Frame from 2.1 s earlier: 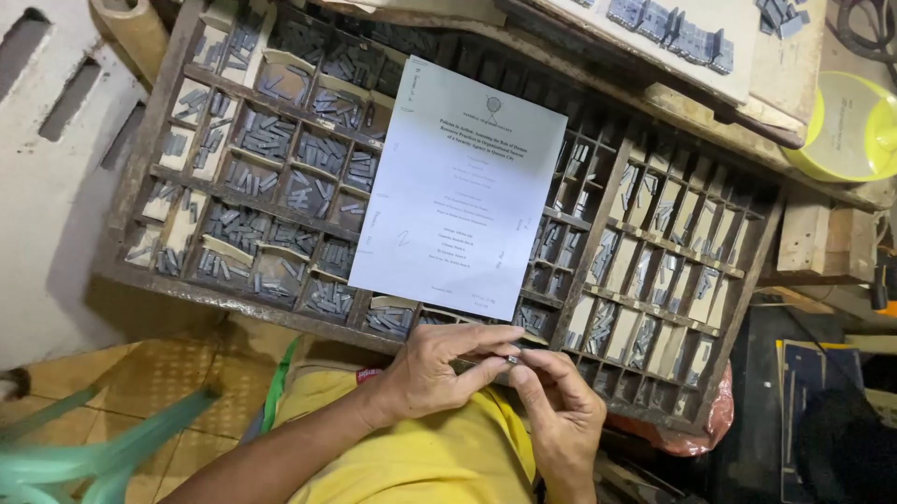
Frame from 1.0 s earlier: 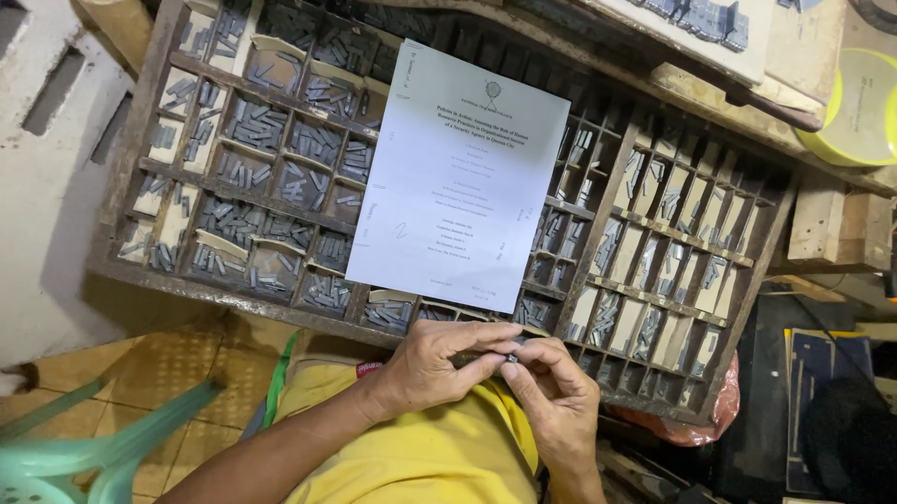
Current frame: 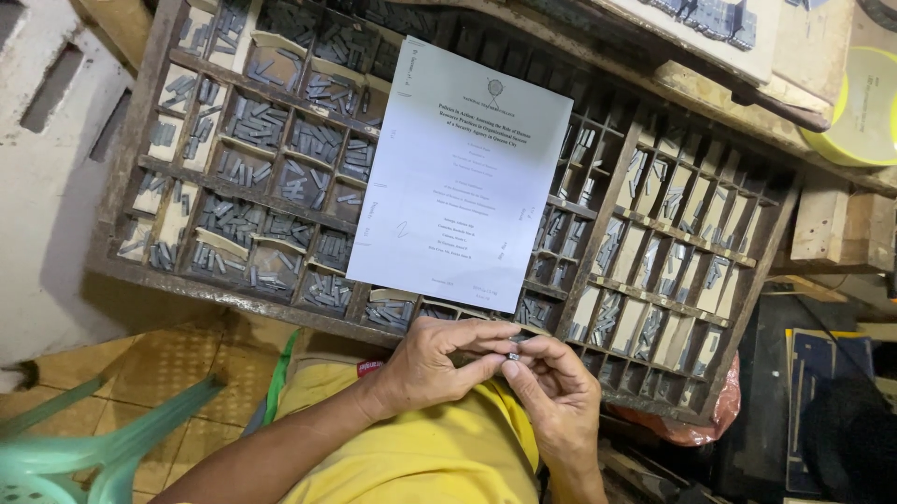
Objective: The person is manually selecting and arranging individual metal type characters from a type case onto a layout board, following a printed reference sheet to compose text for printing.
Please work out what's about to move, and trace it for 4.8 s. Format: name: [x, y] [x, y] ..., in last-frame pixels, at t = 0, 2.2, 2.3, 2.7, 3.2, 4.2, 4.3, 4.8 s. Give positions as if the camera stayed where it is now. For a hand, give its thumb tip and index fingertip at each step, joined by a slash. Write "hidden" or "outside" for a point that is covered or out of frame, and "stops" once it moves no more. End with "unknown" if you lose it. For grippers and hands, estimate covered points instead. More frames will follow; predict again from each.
small bunch of metal type: [513, 356] outside outside outside outside hidden hidden hidden
printed title sheet marked 2: [461, 175] [461, 175] [461, 175] [461, 175] [461, 175] [461, 175] [461, 175] [470, 198]
right hand: [509, 369]/[520, 346] outside outside outside outside [666, 9]/outside [546, 341]/[511, 407] [538, 433]/[528, 400]

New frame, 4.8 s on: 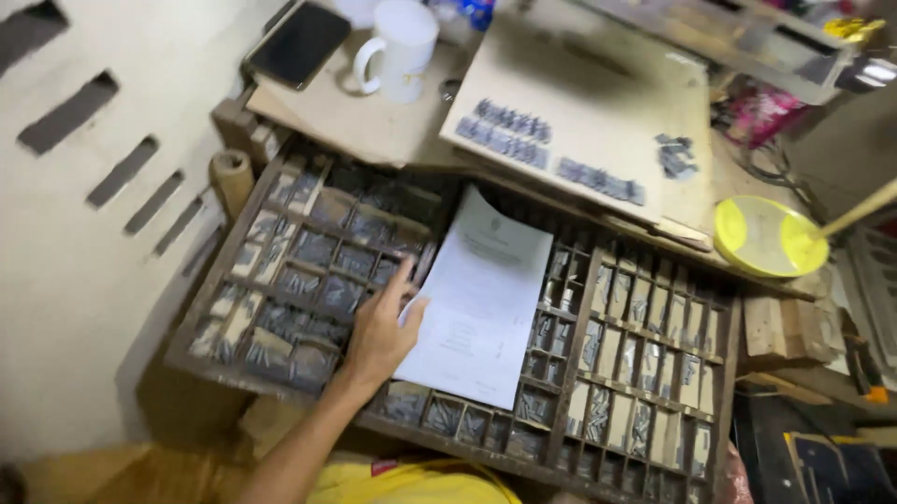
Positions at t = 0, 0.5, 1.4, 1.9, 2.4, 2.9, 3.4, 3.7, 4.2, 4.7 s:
printed title sheet marked 2: [476, 298] [485, 352] [467, 355] [559, 358] [654, 361] stops
printed title sheet with circled mark: hidden hidden hidden [439, 364] [466, 364] stops
left hand: [424, 304]/[415, 263] [417, 354]/[418, 323] [390, 327]/[409, 331] [403, 329]/[422, 336] [389, 320]/[422, 326] stops
right hand: [547, 475]/[535, 448] [540, 381]/[533, 374] [527, 393]/[538, 366] [618, 400]/[627, 396] [685, 423]/[684, 404] stops

